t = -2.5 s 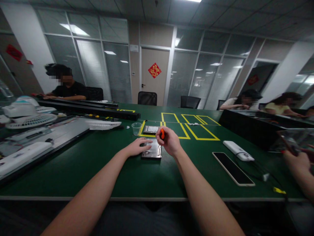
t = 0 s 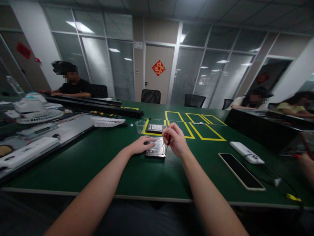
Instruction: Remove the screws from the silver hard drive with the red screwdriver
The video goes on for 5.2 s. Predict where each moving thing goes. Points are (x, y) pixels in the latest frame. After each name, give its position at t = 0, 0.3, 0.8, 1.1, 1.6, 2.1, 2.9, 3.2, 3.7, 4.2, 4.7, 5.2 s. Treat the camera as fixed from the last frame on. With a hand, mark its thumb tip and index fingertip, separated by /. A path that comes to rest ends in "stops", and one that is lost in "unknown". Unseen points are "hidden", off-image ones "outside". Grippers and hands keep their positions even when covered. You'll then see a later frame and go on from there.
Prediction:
right hand: (167, 129)/(170, 130) (172, 125)/(166, 131) (169, 127)/(165, 131) (168, 128)/(169, 132) (169, 128)/(169, 132) (169, 127)/(169, 131) (169, 127)/(170, 131) (172, 125)/(167, 130) (170, 127)/(170, 130) stops

